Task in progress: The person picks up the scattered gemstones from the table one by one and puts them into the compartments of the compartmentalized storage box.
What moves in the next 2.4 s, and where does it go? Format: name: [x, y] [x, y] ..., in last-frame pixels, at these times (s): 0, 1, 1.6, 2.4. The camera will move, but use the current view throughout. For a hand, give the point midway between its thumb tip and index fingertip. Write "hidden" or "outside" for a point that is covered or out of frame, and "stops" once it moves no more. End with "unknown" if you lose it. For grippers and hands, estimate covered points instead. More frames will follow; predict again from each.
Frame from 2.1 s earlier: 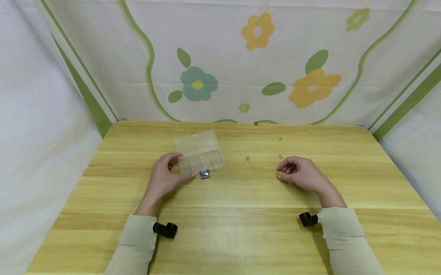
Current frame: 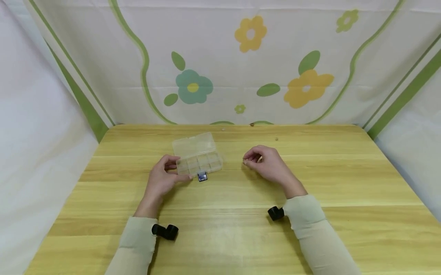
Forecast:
small pale gemstone: [245, 161] [219, 161] stops
right hand: [244, 162] [219, 162] stops

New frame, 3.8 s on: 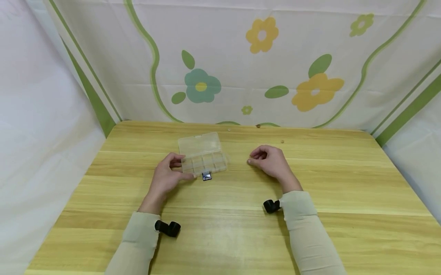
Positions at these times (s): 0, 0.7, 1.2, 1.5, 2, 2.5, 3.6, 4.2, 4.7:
small gray gemstone: [249, 161] [248, 161] [245, 160] [243, 157] [235, 155] [229, 154] [221, 154] [222, 155] hidden
right hand: [250, 159] [249, 160] [247, 159] [244, 157] [236, 155] [230, 154] [221, 155] [222, 155] [231, 154]

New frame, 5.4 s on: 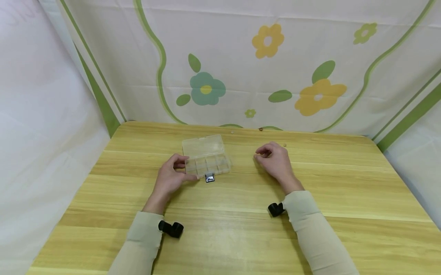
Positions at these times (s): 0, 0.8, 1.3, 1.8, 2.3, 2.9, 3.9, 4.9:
small clear gemstone: hidden [263, 156] [262, 157] [255, 156] [245, 157] [232, 159] [217, 164] [216, 165]
right hand: [256, 155] [266, 155] [265, 156] [257, 155] [245, 157] [233, 159] [217, 166] [216, 166]

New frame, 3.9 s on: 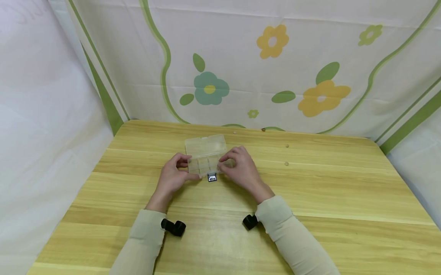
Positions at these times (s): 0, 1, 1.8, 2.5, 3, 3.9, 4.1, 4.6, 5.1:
right hand: [219, 165] [219, 166] [238, 162] [254, 162] [269, 159] [283, 161] [284, 161] stops

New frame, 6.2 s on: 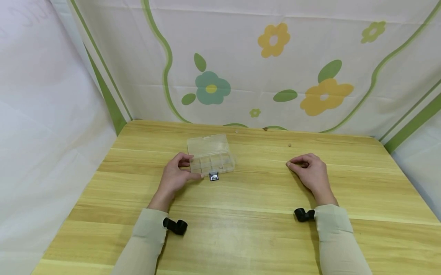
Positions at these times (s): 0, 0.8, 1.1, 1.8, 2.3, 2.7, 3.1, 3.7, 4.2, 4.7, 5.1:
small translucent gemstone: [287, 163] [275, 161] [268, 161] [248, 161] [238, 160] [230, 160] [224, 159] [219, 159] hidden hidden hidden
right hand: [291, 164] [279, 161] [271, 162] [250, 162] [239, 162] [231, 160] [224, 160] [219, 159] [222, 157] [236, 155] [249, 154]

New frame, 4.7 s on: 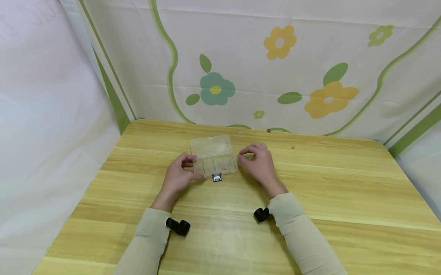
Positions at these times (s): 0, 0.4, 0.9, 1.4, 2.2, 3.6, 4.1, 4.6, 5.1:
small amber gemstone: [293, 147] [293, 147] [293, 147] hidden hidden [291, 150] [290, 150] [279, 151] [267, 152]
right hand: [239, 156] [253, 156] [265, 156] [273, 156] [287, 152] [294, 149] [294, 149] [283, 150] [270, 152]

